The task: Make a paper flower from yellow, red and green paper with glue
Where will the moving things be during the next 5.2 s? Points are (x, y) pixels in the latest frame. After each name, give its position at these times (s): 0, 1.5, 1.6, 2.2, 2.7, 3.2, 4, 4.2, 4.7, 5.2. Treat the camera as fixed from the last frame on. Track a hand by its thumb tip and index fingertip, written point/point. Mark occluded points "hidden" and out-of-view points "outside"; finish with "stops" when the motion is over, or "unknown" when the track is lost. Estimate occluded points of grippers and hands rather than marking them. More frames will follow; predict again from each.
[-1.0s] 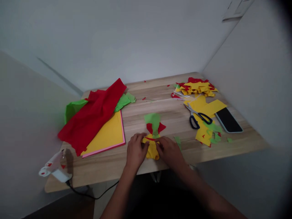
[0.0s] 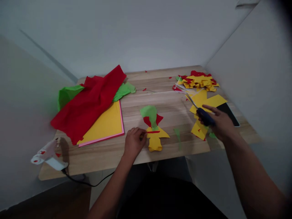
yellow, red and green paper flower: (153, 129) (150, 125) (150, 126) (149, 126) (149, 126) (149, 126) (153, 124) (155, 121) (158, 122) (160, 124)
black-handled scissors: (201, 111) (152, 149) (152, 149) (158, 159) (185, 113) (183, 112) stops
left hand: (145, 134)/(145, 134) (142, 135)/(141, 128) (142, 135)/(141, 129) (141, 134)/(141, 129) (131, 130)/(131, 130) (140, 132)/(139, 132) (143, 125)/(140, 117) (149, 123)/(149, 119) (161, 124)/(157, 121) (142, 109)/(144, 107)
right hand: (199, 111)/(198, 108) (146, 148)/(148, 153) (147, 147)/(148, 152) (154, 163)/(152, 165) (186, 119)/(189, 113) (165, 128)/(166, 121) (160, 126)/(157, 123) (164, 123)/(162, 116) (166, 128)/(163, 118) (172, 135)/(171, 134)

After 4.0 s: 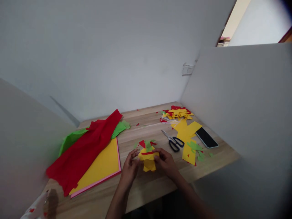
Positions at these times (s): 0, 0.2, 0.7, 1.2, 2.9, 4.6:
yellow, red and green paper flower: (148, 155) (150, 153) (151, 153) (153, 154) hidden (175, 110)
red crepe paper sheet: (85, 152) (85, 152) (85, 152) (85, 152) (85, 152) (85, 139)
left hand: (139, 157)/(137, 150) (145, 155)/(144, 151) (155, 155)/(151, 152) (137, 143)/(139, 140) (138, 151)/(137, 153) (82, 137)/(79, 137)
right hand: (154, 156)/(152, 154) (157, 153)/(155, 147) (158, 157)/(156, 148) (165, 164)/(164, 164) unknown

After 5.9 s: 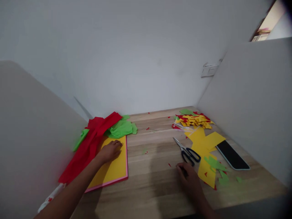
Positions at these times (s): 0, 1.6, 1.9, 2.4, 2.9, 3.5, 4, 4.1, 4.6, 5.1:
yellow paper sheet: hidden (128, 176) (146, 194) (162, 194) (161, 188) (163, 196) (162, 170) (158, 165) (156, 151) (153, 155)
right hand: (178, 168)/(178, 169) (178, 171)/(175, 168) (173, 192)/(168, 179) (186, 208)/(181, 210) (181, 176)/(180, 167) (181, 177)/(179, 169) (168, 142)/(169, 136) (161, 138)/(159, 137) (161, 135)/(163, 131) (159, 138)/(161, 141)

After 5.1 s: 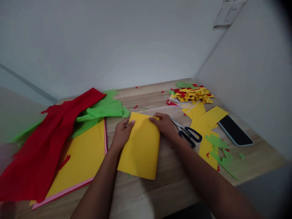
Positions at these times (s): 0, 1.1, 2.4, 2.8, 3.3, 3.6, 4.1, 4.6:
yellow paper sheet: (141, 146) (137, 154) (139, 125) stops
left hand: (136, 121)/(137, 123) (136, 124)/(134, 130) (126, 119)/(122, 117) (125, 119)/(122, 117) (124, 118)/(121, 119) (123, 119)/(121, 120) (122, 118)/(121, 120) (122, 119)/(121, 117)
right hand: (150, 119)/(152, 123) (144, 124)/(147, 127) (153, 115)/(152, 115) stops

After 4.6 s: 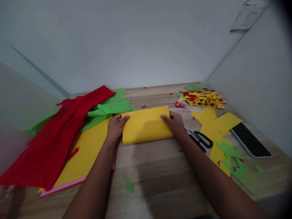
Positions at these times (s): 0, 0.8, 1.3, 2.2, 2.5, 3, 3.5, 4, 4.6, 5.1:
yellow paper sheet: (146, 125) (146, 124) (146, 125) (146, 125) (146, 125) (147, 125) (146, 124) (150, 141) (160, 171) (160, 169)
right hand: (160, 115)/(161, 116) (161, 115)/(160, 115) (161, 114)/(161, 115) (161, 114)/(161, 115) (161, 115)/(161, 115) (161, 114)/(161, 116) (161, 114)/(160, 116) (167, 133)/(172, 137) (174, 153)/(177, 138) (168, 177)/(163, 162)

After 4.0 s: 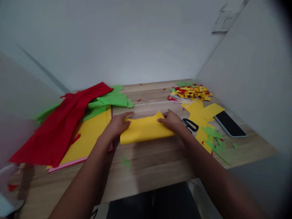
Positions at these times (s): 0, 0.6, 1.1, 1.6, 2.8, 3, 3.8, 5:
yellow paper sheet: (145, 129) (153, 152) (153, 149) (153, 151) (161, 216) outside outside outside
left hand: (130, 124)/(134, 115) (140, 149)/(142, 148) (155, 158)/(155, 143) (151, 179)/(153, 161) (160, 192)/(153, 194) (164, 203)/(156, 177) (157, 199)/(145, 175) (154, 187)/(147, 164)
right hand: (159, 122)/(164, 124) (166, 137)/(168, 125) (159, 154)/(155, 142) (158, 173)/(157, 153) (186, 187)/(183, 177) (183, 186)/(187, 190) (190, 195)/(191, 206) (183, 186)/(192, 197)

